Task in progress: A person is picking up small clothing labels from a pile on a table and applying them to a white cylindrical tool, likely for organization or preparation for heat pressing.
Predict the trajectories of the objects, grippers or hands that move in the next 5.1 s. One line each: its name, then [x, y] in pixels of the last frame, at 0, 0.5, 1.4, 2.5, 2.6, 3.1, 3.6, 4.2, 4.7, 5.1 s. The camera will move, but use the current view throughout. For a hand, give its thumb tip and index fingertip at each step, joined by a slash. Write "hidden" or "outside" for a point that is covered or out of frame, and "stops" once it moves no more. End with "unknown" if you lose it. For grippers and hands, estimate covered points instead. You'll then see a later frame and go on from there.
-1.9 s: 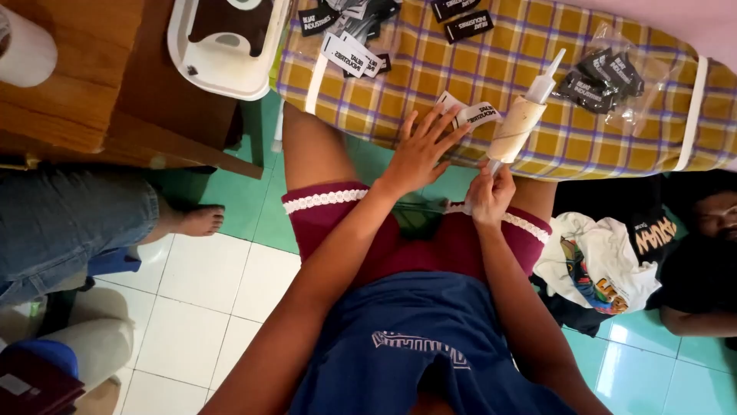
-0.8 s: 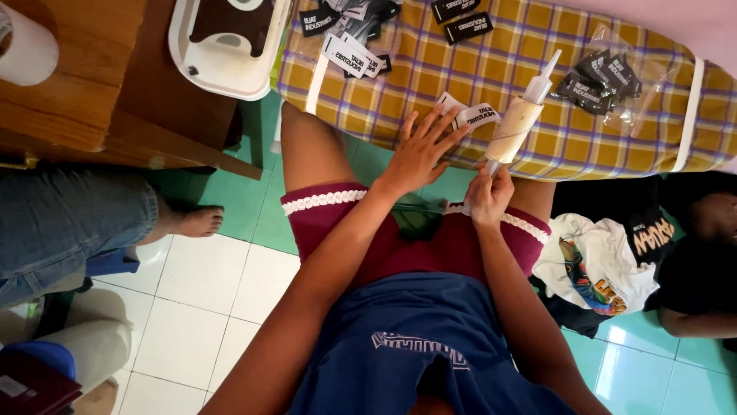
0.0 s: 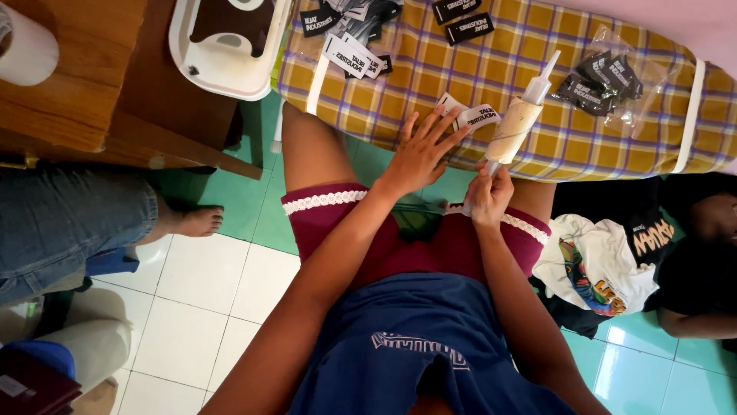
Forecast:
lint roller with translucent handle: [512, 131] [511, 132] [511, 132] [515, 136] [519, 139] [506, 139] [524, 145] [496, 138] [504, 143] [538, 140]
left hand: [447, 155]/[469, 128] [447, 156]/[469, 128] [448, 156]/[471, 129] [451, 148]/[469, 117] [450, 146]/[467, 125] [446, 148]/[467, 129] [450, 145]/[467, 129] [455, 140]/[470, 129] [455, 144]/[465, 134] [473, 154]/[470, 125]
right hand: [484, 172]/[472, 170] [483, 171]/[471, 170] [484, 170]/[474, 170] [497, 179]/[478, 181] [498, 180]/[480, 182] [493, 180]/[472, 182] [507, 185]/[488, 185] [498, 184]/[475, 184] [499, 191]/[483, 189] [523, 184]/[507, 180]

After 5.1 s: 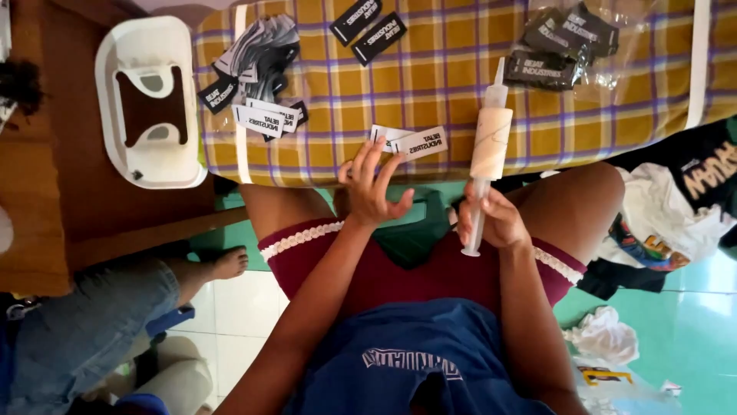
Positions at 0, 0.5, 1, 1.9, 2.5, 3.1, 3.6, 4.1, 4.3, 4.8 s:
lint roller with translucent handle: [491, 145] [484, 141] [477, 140] [475, 145] [471, 147] [451, 155] [387, 139] [405, 140] [431, 124] [453, 62]
black-and-white clothing label: [419, 144] [401, 148] [386, 155] [388, 169] [387, 162] [388, 142] stops
black-and-white clothing label: [390, 137] [381, 135] [370, 143] [379, 149] hidden hidden hidden hidden hidden hidden
left hand: [414, 187]/[404, 155] [386, 150]/[375, 134] [372, 149]/[370, 147] [374, 151]/[379, 150] [379, 142]/[382, 126] [361, 134]/[361, 121] [372, 142]/[365, 123] [353, 146]/[359, 121] [350, 145]/[350, 129] [373, 146]/[353, 147]
right hand: [483, 200]/[467, 198] [468, 198]/[454, 194] [459, 194]/[447, 191] [459, 196]/[445, 194] [456, 196]/[442, 192] [434, 213]/[422, 205] [380, 194]/[374, 194] [397, 198]/[391, 198] [423, 184]/[415, 185] [447, 125]/[440, 128]

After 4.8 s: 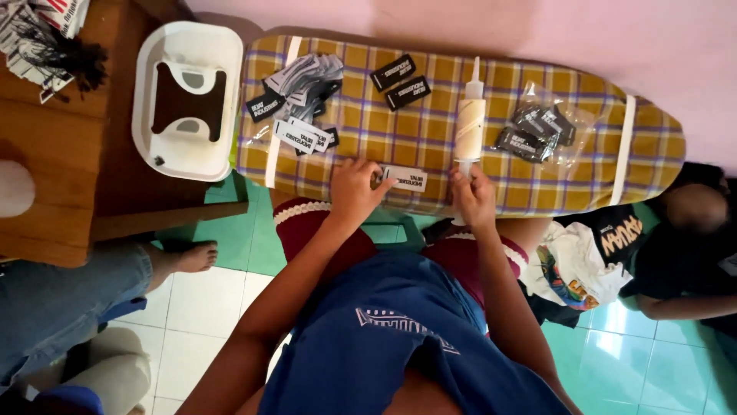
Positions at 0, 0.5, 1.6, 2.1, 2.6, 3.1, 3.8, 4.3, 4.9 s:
lint roller with translucent handle: [469, 130] [471, 131] [455, 125] [453, 123] [403, 168] [426, 168] [469, 145] [455, 165] [404, 164]
black-and-white clothing label: [404, 179] [401, 176] [400, 179] [402, 177] [402, 172] [397, 174] [409, 163] [407, 167] [387, 170]
left hand: [395, 179]/[378, 177] [382, 178]/[378, 175] [383, 171]/[379, 172] [385, 166]/[386, 162] [385, 173]/[380, 165] [387, 192]/[381, 177] [398, 160]/[400, 147] [407, 157]/[410, 149] [379, 155]/[375, 142]
right hand: [456, 174]/[449, 176] [464, 173]/[454, 176] [447, 165]/[454, 179] [447, 160]/[453, 181] [398, 209]/[408, 222] [421, 218]/[435, 227] [461, 198]/[453, 200] [440, 214]/[433, 218] [410, 213]/[423, 220]

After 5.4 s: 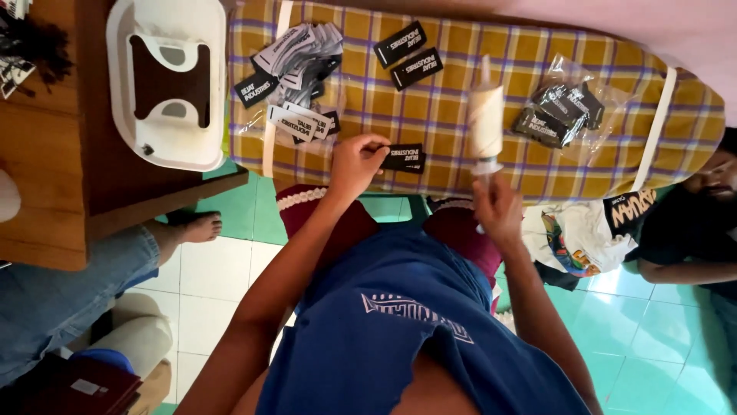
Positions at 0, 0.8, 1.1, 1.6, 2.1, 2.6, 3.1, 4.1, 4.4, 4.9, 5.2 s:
lint roller with translucent handle: [486, 123] [503, 94] [504, 95] [506, 94] [509, 92] [509, 94] [508, 93] [425, 125] [458, 115] [438, 132] [491, 116]
black-and-white clothing label: [402, 158] [405, 163] [428, 105] [420, 68] [420, 68] [420, 68] hidden hidden hidden hidden hidden
black clothing label with white lettering: [400, 44] [400, 44] [400, 44] [400, 44] [405, 40] [405, 60] [424, 90] [425, 128] [423, 128] [414, 130] [425, 128]
left hand: [387, 149]/[389, 139] [392, 157]/[396, 144] [418, 107]/[419, 97] [406, 70]/[403, 68] [398, 50]/[394, 39] [413, 64]/[407, 53] [424, 103]/[422, 93] [417, 190]/[411, 137] [417, 190]/[413, 134] stops
right hand: [477, 185]/[487, 200] [484, 154]/[488, 169] [487, 155]/[490, 171] [492, 156]/[492, 164] [492, 154]/[495, 166] [489, 154]/[492, 169] [490, 153]/[493, 169] [421, 182]/[429, 196] [453, 177]/[458, 191] [434, 193]/[441, 211] [478, 181]/[484, 199]

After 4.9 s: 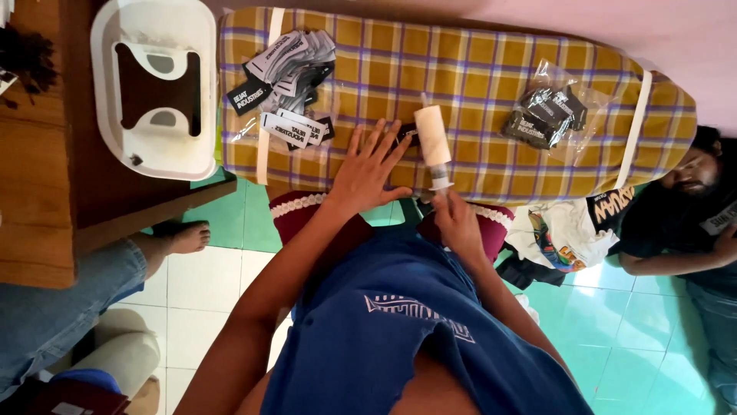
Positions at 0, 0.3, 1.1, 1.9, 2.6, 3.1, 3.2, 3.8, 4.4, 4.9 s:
lint roller with translucent handle: [433, 136] [484, 119] [506, 103] [502, 102] [503, 101] [503, 101] [505, 103] [501, 101] [422, 163] [463, 155]
black clothing label with white lettering: [411, 135] [421, 132] [423, 77] [413, 65] stops
black-and-white clothing label: [287, 129] [287, 129] [287, 129] [287, 129] [288, 124] [278, 134] [276, 138] [417, 155] [426, 154] [419, 156]
left hand: [416, 190]/[413, 136] [413, 190]/[414, 137] [412, 89]/[423, 73] [304, 143]/[289, 136] [302, 135]/[299, 133] [278, 129]/[280, 135] [283, 131]/[282, 134] [434, 175]/[421, 153] [394, 196]/[407, 162] [382, 194]/[408, 166]
right hand: [431, 196]/[439, 214] [473, 183]/[480, 200] [484, 156]/[487, 176] [482, 153]/[486, 175] [483, 151]/[480, 176] [483, 152]/[482, 176] [487, 152]/[482, 176] [482, 153]/[480, 172] [433, 211]/[439, 223] [452, 209]/[454, 228]

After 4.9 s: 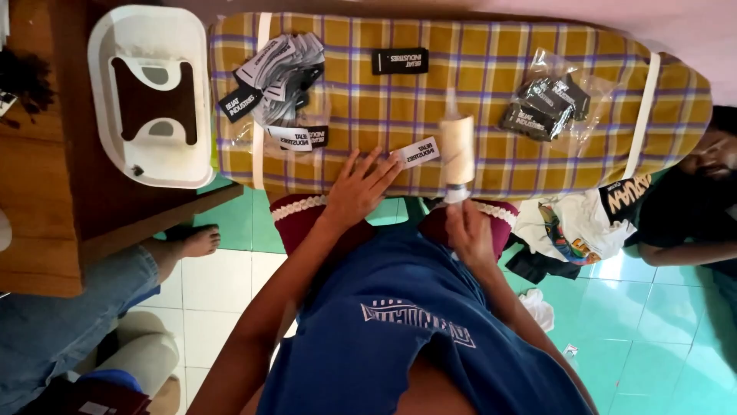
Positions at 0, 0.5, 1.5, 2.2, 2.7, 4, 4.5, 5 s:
lint roller with translucent handle: [457, 151] [463, 152] [546, 112] [548, 112] [560, 113] [557, 107] [542, 103] [416, 174]
black-and-white clothing label: [415, 153] [415, 155] [403, 165] [404, 65] stops
black-and-white clothing label: [290, 138] [290, 138] [290, 138] [290, 138] [289, 140] [419, 128] [406, 148] [413, 162]
left hand: [379, 194]/[402, 165] [387, 193]/[403, 167] [394, 156]/[400, 151] [394, 58]/[389, 46] [278, 149]/[285, 124] [408, 145]/[420, 141] [394, 150]/[394, 137] [397, 161]/[389, 154]
right hand: [447, 208]/[451, 226] [457, 200]/[448, 218] [506, 116]/[520, 126] [507, 122]/[529, 121] [517, 119]/[535, 118] [521, 114]/[502, 136] [500, 118]/[493, 135] [424, 206]/[410, 224]

